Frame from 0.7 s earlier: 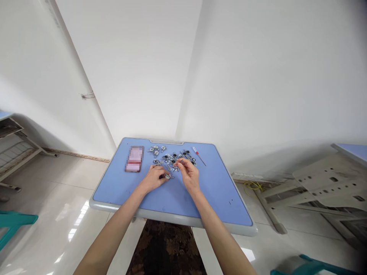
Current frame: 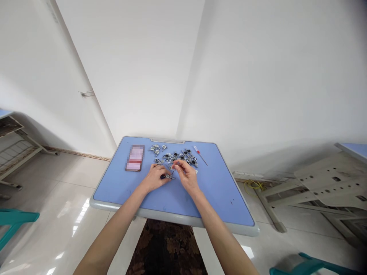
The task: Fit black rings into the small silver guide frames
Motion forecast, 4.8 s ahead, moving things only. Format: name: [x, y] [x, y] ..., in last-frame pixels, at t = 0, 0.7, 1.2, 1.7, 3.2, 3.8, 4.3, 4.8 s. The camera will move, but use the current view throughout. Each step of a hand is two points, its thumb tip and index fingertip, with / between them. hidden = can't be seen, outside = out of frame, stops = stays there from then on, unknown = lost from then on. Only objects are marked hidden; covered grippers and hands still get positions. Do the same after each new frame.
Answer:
small silver guide frame: [170, 177] [170, 178] [170, 178] [169, 178] [170, 177] [151, 151] [156, 148] hidden
left hand: [171, 179]/[171, 176] [171, 179]/[172, 177] [171, 180]/[171, 177] [171, 180]/[171, 177] [172, 179]/[171, 178] [151, 154]/[152, 153] [154, 152]/[153, 150] [152, 159]/[157, 156]
right hand: [176, 165]/[173, 163] [175, 166]/[173, 164] [176, 167]/[175, 164] [172, 169]/[169, 167] [172, 167]/[171, 164] [191, 158]/[191, 155] [191, 158]/[190, 156] [195, 156]/[194, 155]

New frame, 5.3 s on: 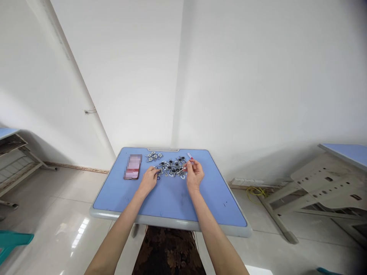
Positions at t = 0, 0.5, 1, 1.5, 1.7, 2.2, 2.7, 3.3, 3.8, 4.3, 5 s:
small silver guide frame: hidden hidden hidden hidden hidden [174, 174] [172, 177] [163, 185] stops
left hand: [154, 174]/[160, 170] [153, 170]/[158, 169] [152, 169]/[157, 168] [151, 170]/[156, 168] [152, 170]/[157, 169] [153, 170]/[158, 169] [153, 170]/[158, 169] [160, 181]/[166, 181] [151, 171]/[155, 169] [159, 174]/[161, 176] [160, 175]/[161, 177]
right hand: [189, 161]/[189, 161] [188, 166]/[188, 165] [187, 174]/[184, 173] [185, 169]/[184, 170] [188, 172]/[185, 173] [175, 175]/[176, 177] [170, 177]/[170, 179] [169, 185]/[168, 186] [172, 175]/[173, 178] [170, 175]/[169, 176] [167, 183]/[166, 186]

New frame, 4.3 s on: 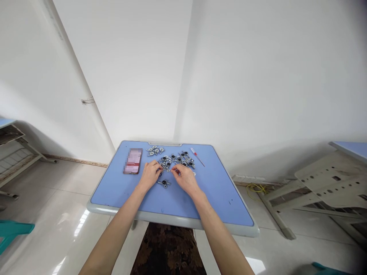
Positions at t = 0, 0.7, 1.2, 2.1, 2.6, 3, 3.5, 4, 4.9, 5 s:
left hand: [160, 169]/[163, 171] [162, 170]/[162, 172] [162, 175]/[163, 178] [155, 167]/[158, 167] [160, 174]/[160, 174] [164, 171]/[161, 172] [167, 174]/[165, 175] [164, 178]/[164, 176] [165, 187]/[167, 181] [165, 187]/[167, 182]
right hand: [172, 170]/[171, 171] [169, 179]/[168, 181] [169, 181]/[168, 184] [178, 164]/[176, 167] [177, 165]/[175, 168] [170, 171]/[168, 173] [169, 175]/[168, 176] [172, 181]/[172, 183] [170, 173]/[169, 176] [171, 170]/[171, 174]

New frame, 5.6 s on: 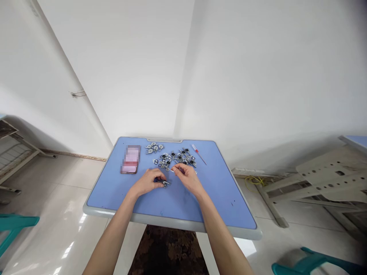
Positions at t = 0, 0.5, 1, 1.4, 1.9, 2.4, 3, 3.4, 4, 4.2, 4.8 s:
flat silver oval plate with hole: [173, 170] [173, 170] [173, 171] [173, 172] [169, 170] [166, 172] [171, 183] [168, 183] [164, 181] stops
left hand: [165, 185]/[166, 183] [162, 186]/[166, 182] [154, 177]/[162, 173] [155, 173]/[160, 170] [162, 171]/[164, 171] [165, 172]/[164, 177] [165, 175]/[165, 179] [160, 178]/[166, 178] [160, 185]/[167, 179] [164, 185]/[166, 180] [165, 182]/[168, 180]
right hand: [173, 168]/[172, 171] [178, 166]/[177, 170] [176, 171]/[174, 167] [175, 173]/[174, 171] [171, 169]/[171, 171] [168, 170]/[166, 172] [174, 181]/[174, 183] [174, 182]/[172, 184] [168, 179]/[169, 183] stops

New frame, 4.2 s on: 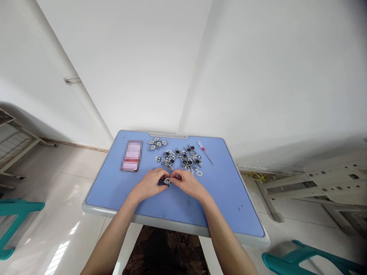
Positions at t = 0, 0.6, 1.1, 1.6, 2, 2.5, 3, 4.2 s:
right hand: [171, 178]/[172, 183] [173, 178]/[172, 181] [175, 182]/[173, 183] [176, 184]/[174, 185] [170, 187]/[171, 188] [172, 184]/[173, 188] [176, 183]/[174, 180] [176, 184]/[175, 186]

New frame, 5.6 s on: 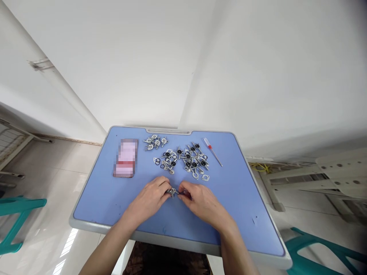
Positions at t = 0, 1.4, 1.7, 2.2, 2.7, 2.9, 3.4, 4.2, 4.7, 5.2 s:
right hand: [183, 194]/[180, 194] [180, 195]/[179, 202] [179, 196]/[180, 204] [178, 198]/[176, 203] [183, 192]/[182, 198] [184, 193]/[183, 199] [184, 193]/[179, 194] [183, 193]/[181, 198] stops

